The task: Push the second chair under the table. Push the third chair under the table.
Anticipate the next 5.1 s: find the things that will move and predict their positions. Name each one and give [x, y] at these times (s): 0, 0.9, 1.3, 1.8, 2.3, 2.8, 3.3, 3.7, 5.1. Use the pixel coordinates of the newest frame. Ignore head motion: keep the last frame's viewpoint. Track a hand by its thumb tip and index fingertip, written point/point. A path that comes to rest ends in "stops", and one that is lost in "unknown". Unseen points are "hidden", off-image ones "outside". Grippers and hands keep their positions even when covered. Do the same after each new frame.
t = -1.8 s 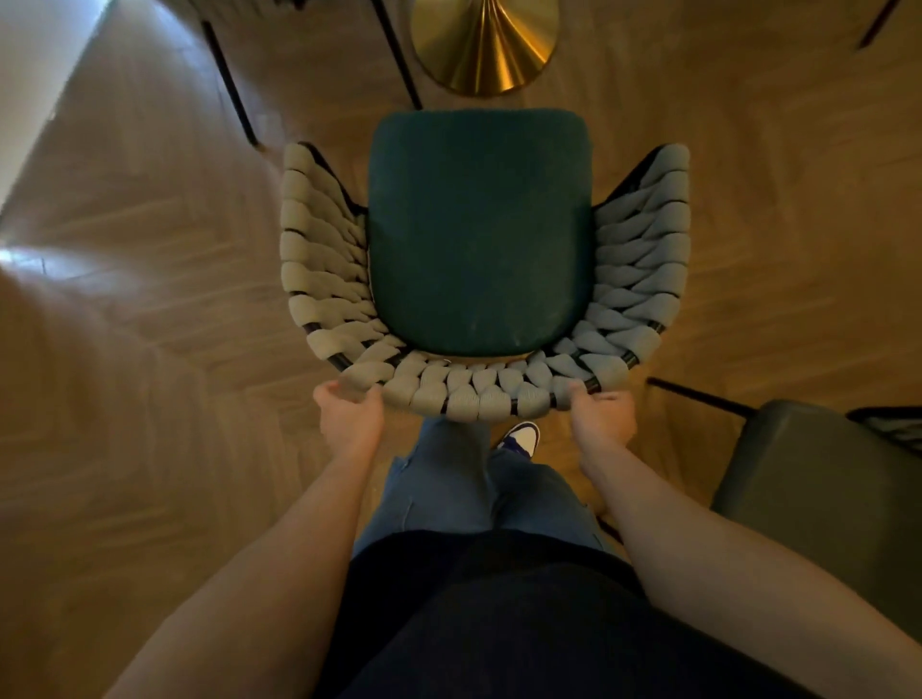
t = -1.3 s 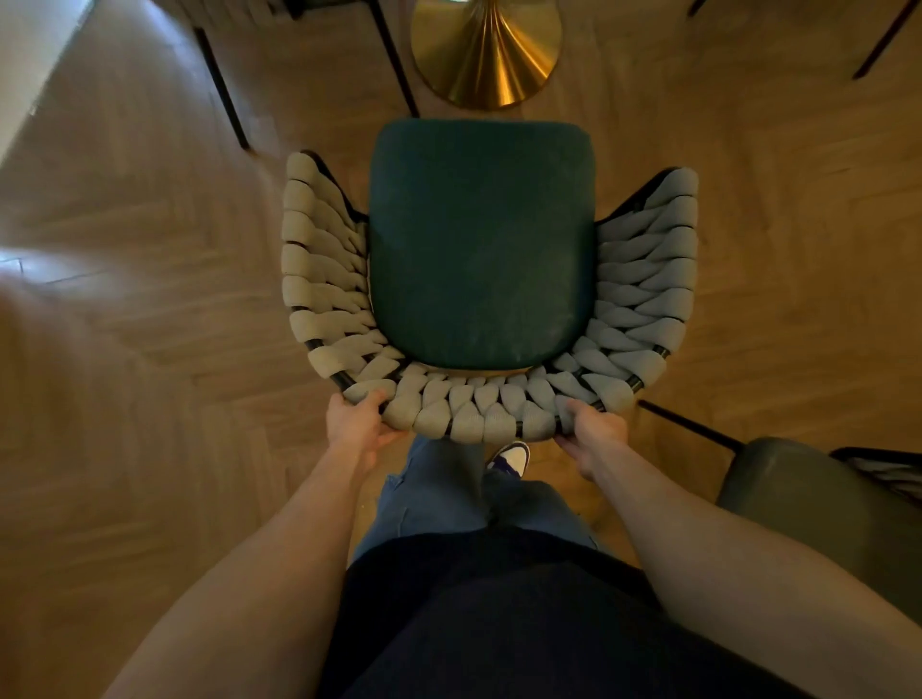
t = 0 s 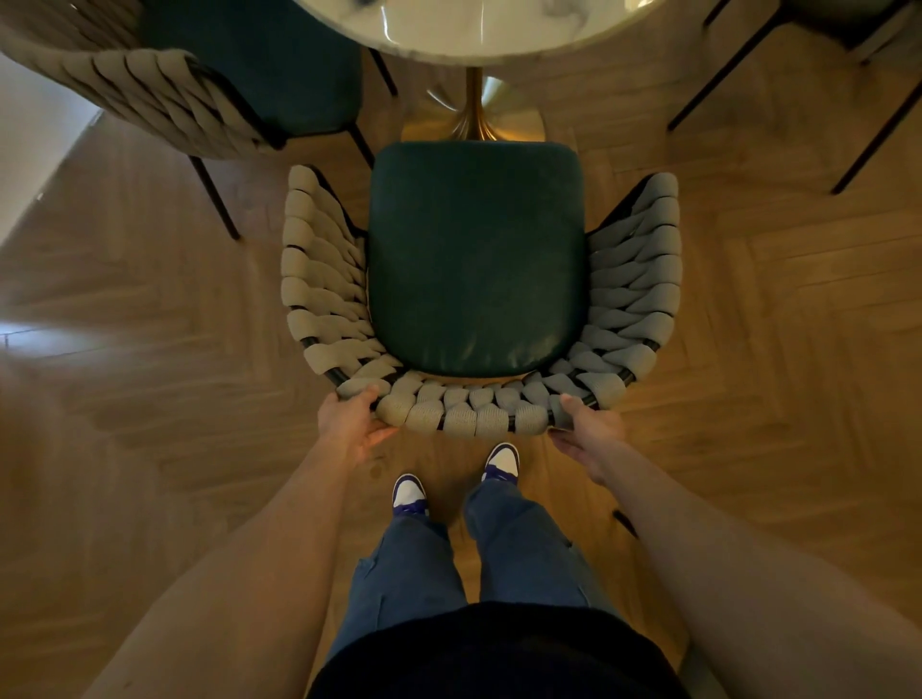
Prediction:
grey-seat woven chair: [850, 20] [850, 20] [850, 20] [850, 20] [850, 20] [850, 20] [850, 20] [850, 20] outside
left hand: [375, 391]/[362, 386] [433, 428]/[433, 431] [533, 424]/[535, 425] [738, 370]/[734, 376] [848, 251]/[835, 256] outside outside outside outside
right hand: [562, 400]/[567, 409] [547, 482]/[546, 487] [610, 492]/[608, 496] [813, 457]/[805, 465] outside outside outside outside outside

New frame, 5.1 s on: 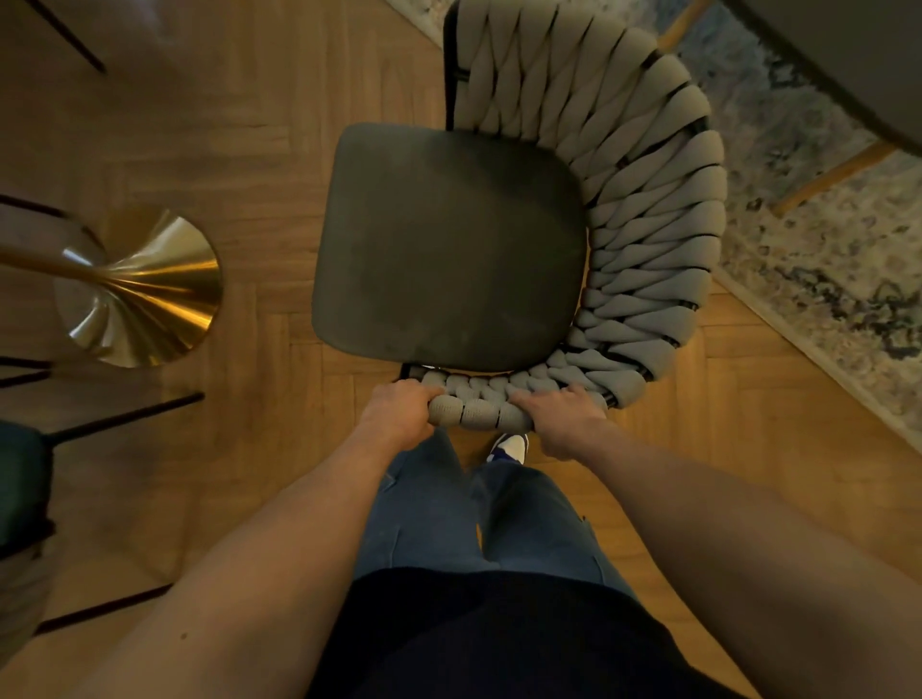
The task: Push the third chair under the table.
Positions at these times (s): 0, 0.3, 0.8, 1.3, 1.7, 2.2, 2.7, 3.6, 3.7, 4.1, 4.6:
grey-seat woven chair: [497, 238] [496, 236] [500, 237] [500, 237] [500, 237] [500, 237] [499, 244] [460, 250] [443, 251] [364, 267] [293, 276]
left hand: [430, 426]/[445, 408] [438, 422]/[437, 406] [514, 383]/[519, 392] [659, 385]/[657, 393] [690, 339]/[693, 348] [640, 301]/[645, 306] [651, 333]/[671, 342] [621, 321]/[611, 342] [597, 321]/[588, 342] [489, 334]/[486, 353] [390, 343]/[391, 356]
right hand: [544, 428]/[512, 401] [537, 423]/[524, 405] [620, 412]/[615, 417] [790, 418]/[778, 421] [831, 342]/[830, 349] [767, 219]/[775, 226] [704, 153]/[733, 167] [642, 136]/[635, 140] [617, 136]/[610, 142] [506, 148]/[504, 151] [410, 157]/[413, 162]

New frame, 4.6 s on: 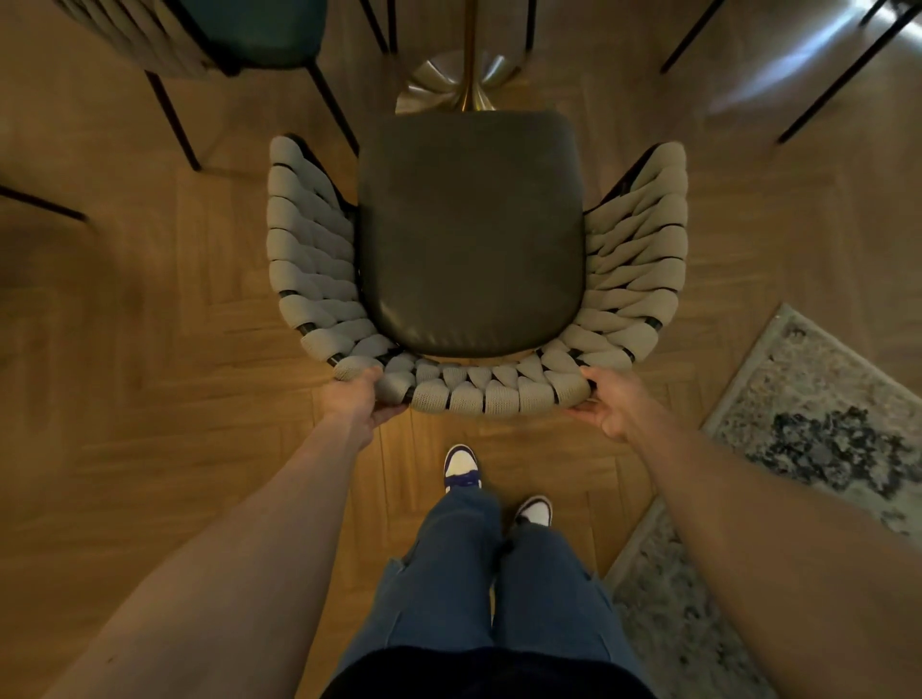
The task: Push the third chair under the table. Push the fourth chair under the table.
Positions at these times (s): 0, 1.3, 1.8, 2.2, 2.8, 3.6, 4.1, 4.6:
grey-seat woven chair: [474, 259] [427, 222] stops
left hand: [384, 371]/[374, 371] [494, 402]/[500, 406] [689, 385]/[672, 392] [796, 320]/[782, 325] [896, 130]/[875, 139] outside outside outside
right hand: [576, 374]/[576, 375] [609, 435]/[612, 444] [753, 437]/[750, 449] [896, 379]/[886, 392] outside outside outside outside

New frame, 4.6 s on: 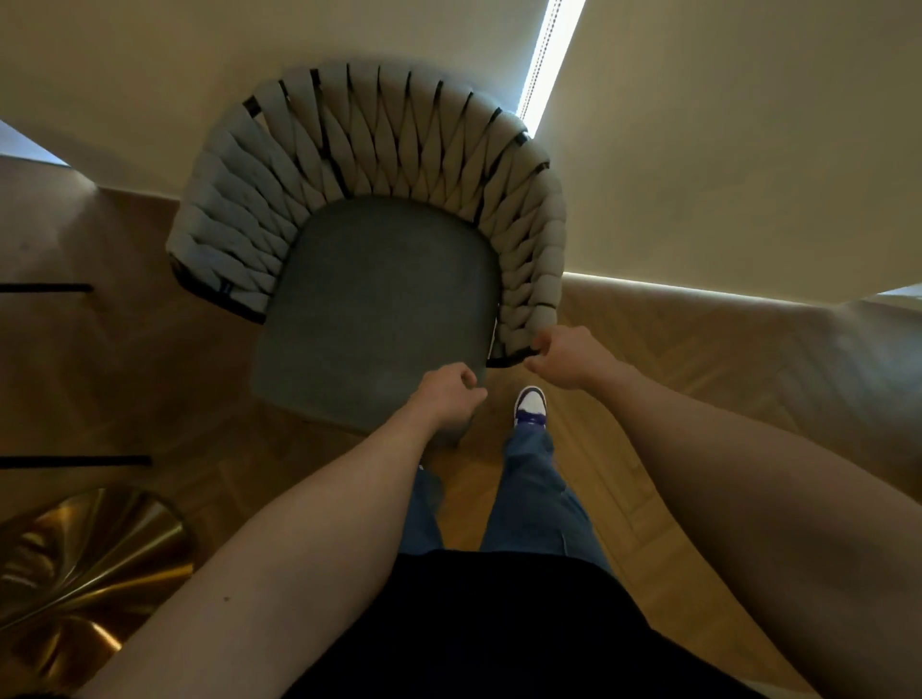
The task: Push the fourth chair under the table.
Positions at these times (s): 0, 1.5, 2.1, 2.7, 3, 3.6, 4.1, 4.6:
grey-seat woven chair: [382, 274] [359, 309] [343, 321] [324, 347] [314, 368] [312, 375] [317, 379] [321, 379]
left hand: [485, 388]/[475, 380] [496, 410]/[481, 376] [487, 397]/[466, 373] [457, 458]/[446, 423] [426, 508]/[423, 470] [456, 444]/[453, 446] [483, 347]/[454, 351] [473, 359]/[457, 355]
right hand: [526, 358]/[532, 352] [519, 337]/[502, 327] [506, 303]/[472, 300] [497, 360]/[471, 355] [485, 412]/[461, 404] [459, 347]/[458, 348] [441, 254]/[412, 273] [439, 261]/[417, 284]

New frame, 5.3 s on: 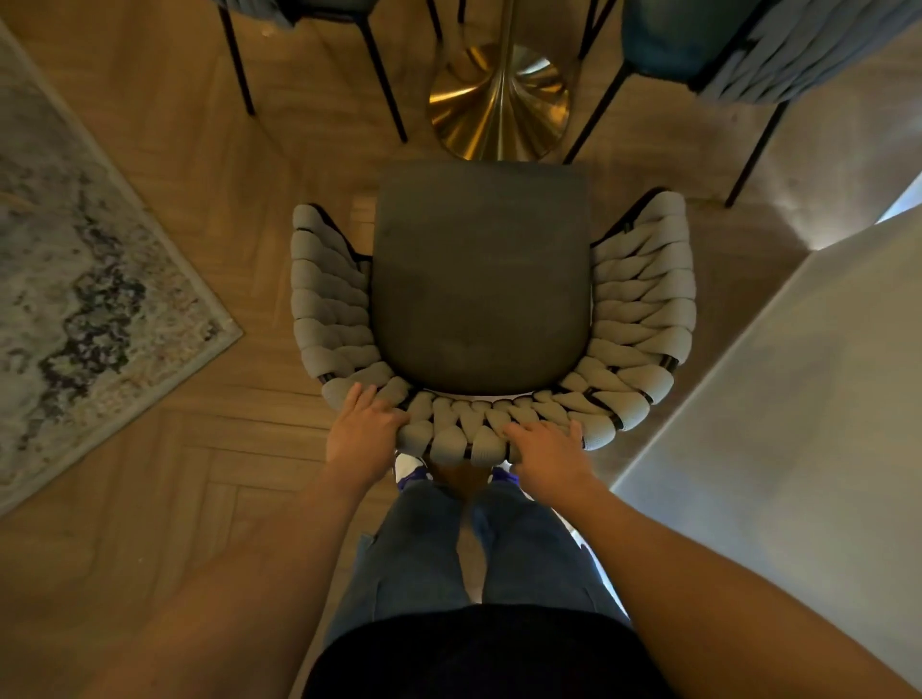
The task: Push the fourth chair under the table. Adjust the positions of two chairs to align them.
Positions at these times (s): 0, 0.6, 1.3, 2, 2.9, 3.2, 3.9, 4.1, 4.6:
grey-seat woven chair: [487, 306] [484, 307] [480, 258] [476, 184] [497, 159] stops
left hand: [395, 437]/[412, 415] [409, 427]/[379, 411] [391, 336]/[370, 328] [375, 211]/[356, 205] [394, 236]/[397, 236] [396, 259]/[398, 263] [248, 277]/[248, 277] [187, 251]/[185, 254] [135, 145]/[133, 147]
right hand: [512, 466]/[501, 433] [590, 415]/[615, 430] [575, 348]/[596, 354] [552, 243]/[572, 257] [551, 250]/[545, 252] [516, 268]/[519, 276] [319, 255]/[336, 263] [253, 230]/[271, 238] [204, 140]/[213, 146]

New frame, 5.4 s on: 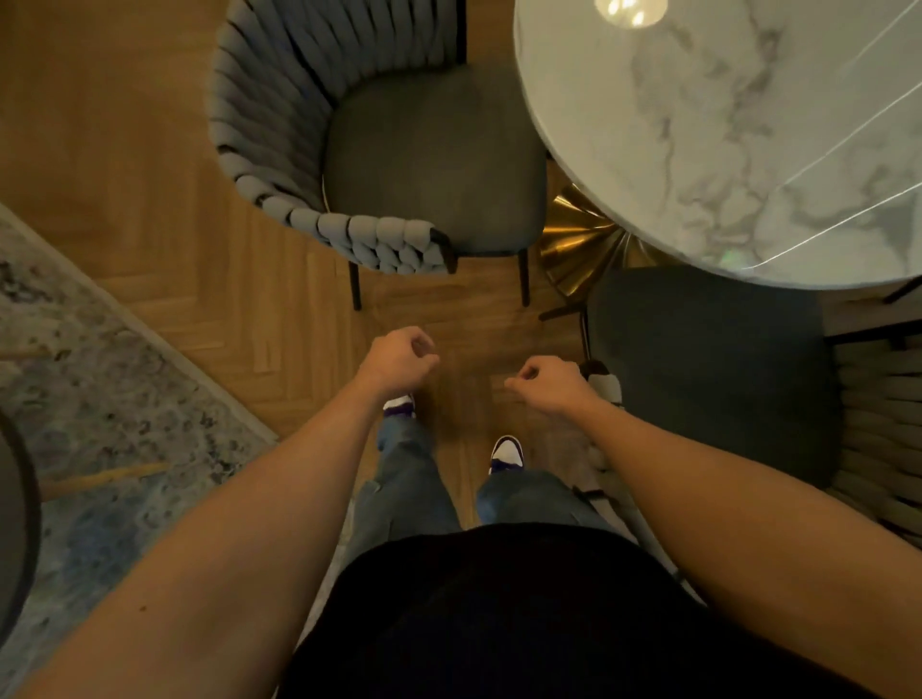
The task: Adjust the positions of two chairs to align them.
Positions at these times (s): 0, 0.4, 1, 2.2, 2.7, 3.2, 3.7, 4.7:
grey-seat woven chair: [735, 375] [735, 375] [730, 423] [722, 427] [715, 432] stops
left hand: [437, 354]/[433, 347] [372, 264]/[365, 223] [408, 253]/[419, 228] [422, 263]/[431, 251] [428, 269]/[432, 253] [428, 270]/[430, 254] [427, 271]/[431, 252] [423, 268]/[436, 245]
right hand: [506, 379]/[516, 383] [430, 285]/[438, 290] [554, 349]/[584, 346] [575, 388]/[595, 383] [563, 391]/[583, 389] [552, 394]/[578, 386] [552, 396]/[578, 385] [559, 413]/[581, 381]

